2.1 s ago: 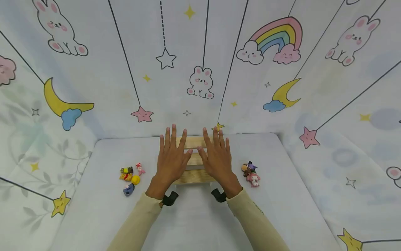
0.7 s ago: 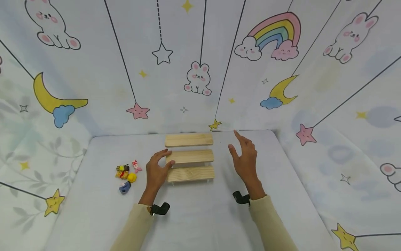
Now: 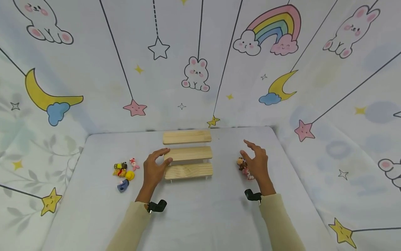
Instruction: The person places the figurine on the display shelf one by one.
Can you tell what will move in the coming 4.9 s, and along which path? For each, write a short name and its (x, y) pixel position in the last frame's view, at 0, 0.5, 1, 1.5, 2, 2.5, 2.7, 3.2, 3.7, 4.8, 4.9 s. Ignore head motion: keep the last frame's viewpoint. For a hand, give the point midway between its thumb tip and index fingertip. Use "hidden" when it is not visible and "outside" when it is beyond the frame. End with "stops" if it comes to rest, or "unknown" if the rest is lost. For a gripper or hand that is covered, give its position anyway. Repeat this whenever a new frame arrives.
small beige-headed figurine: (240, 162) (240, 162) (240, 162) (237, 160) (235, 159) (233, 158) (232, 157) (230, 151) (226, 145) (207, 134) (206, 134)
right hand: (244, 147) (240, 157) (239, 160) (238, 160) (236, 157) (235, 158) (234, 157) (231, 152) (226, 145) (207, 133) (206, 133)

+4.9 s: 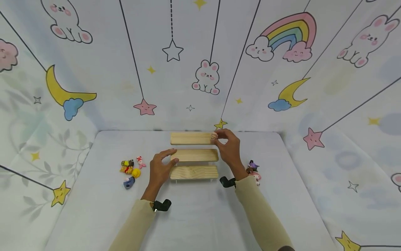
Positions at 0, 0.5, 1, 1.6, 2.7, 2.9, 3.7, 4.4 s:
right hand: (214, 136) (212, 136) (213, 136) (223, 137) (253, 152) (254, 155) (252, 168) (251, 168)

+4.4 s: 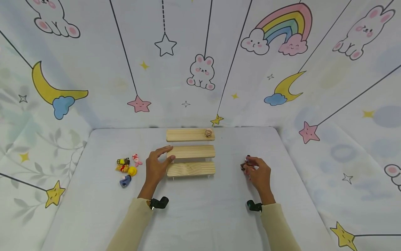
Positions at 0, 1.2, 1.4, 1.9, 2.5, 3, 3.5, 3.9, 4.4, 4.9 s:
dark brown figurine: (244, 166) (238, 159) (235, 154) (222, 149) (211, 149) stops
right hand: (247, 163) (239, 157) (235, 154) (223, 147) (212, 146) (209, 146) (209, 146) (213, 146) (226, 148) (240, 151)

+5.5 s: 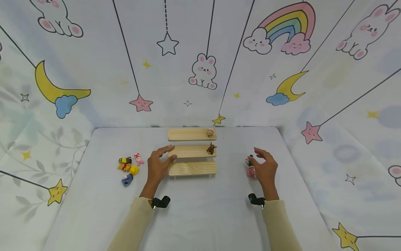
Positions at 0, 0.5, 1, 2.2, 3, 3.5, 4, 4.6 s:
purple and black figurine: (250, 160) (250, 160) (251, 159) (251, 155) (247, 150) (238, 150) (229, 157) (219, 163)
right hand: (254, 153) (254, 155) (252, 157) (249, 154) (245, 149) (236, 150) (227, 157) (216, 164)

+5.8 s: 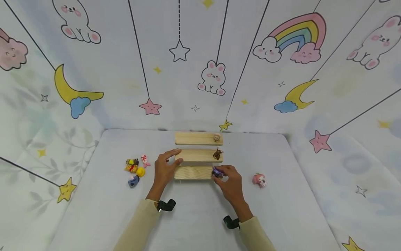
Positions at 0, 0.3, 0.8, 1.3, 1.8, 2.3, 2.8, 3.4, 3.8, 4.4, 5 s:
pink and white figurine: (259, 181) (259, 181) (259, 181) (259, 181) (259, 181) (259, 181) (260, 180) (258, 180) (257, 179) (253, 166) (244, 154)
right hand: (214, 173) (214, 173) (222, 173) (246, 174) (259, 176) (264, 177) (267, 179) (261, 180) (259, 180) (254, 167) (246, 155)

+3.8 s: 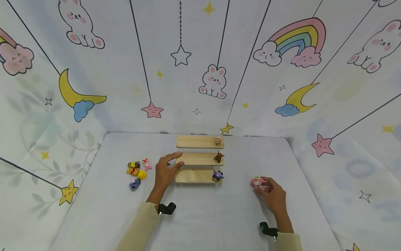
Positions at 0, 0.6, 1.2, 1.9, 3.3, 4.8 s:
pink and white figurine: (258, 183) (254, 169) (245, 156) (237, 145) (221, 136) (202, 136)
right hand: (261, 183) (256, 170) (247, 158) (238, 145) (220, 136) (201, 138)

